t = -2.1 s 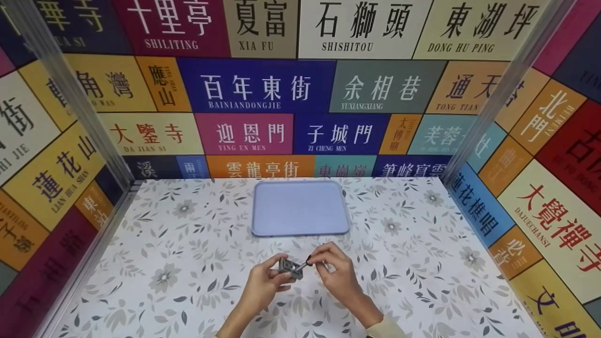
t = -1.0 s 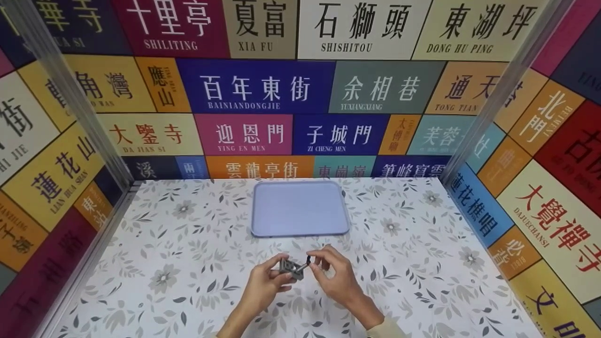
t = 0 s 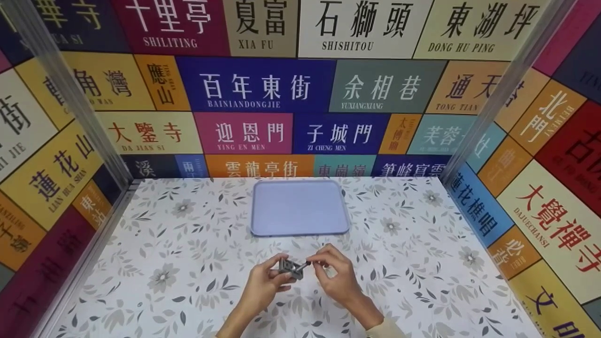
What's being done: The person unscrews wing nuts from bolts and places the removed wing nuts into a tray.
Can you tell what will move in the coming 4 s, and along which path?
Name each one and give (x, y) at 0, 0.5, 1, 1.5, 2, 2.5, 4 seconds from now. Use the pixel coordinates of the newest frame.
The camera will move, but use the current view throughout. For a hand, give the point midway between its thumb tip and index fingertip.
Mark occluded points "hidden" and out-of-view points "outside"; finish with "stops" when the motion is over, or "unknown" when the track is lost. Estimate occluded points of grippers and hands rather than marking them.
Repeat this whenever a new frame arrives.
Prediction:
black wing nut: (309, 261) (309, 260) (306, 258) (308, 260) (310, 258) (311, 242) (323, 228)
left hand: (296, 259) (296, 260) (294, 258) (294, 259) (296, 265) (293, 265) (290, 269)
right hand: (316, 256) (314, 259) (313, 258) (315, 255) (317, 253) (318, 237) (329, 221)

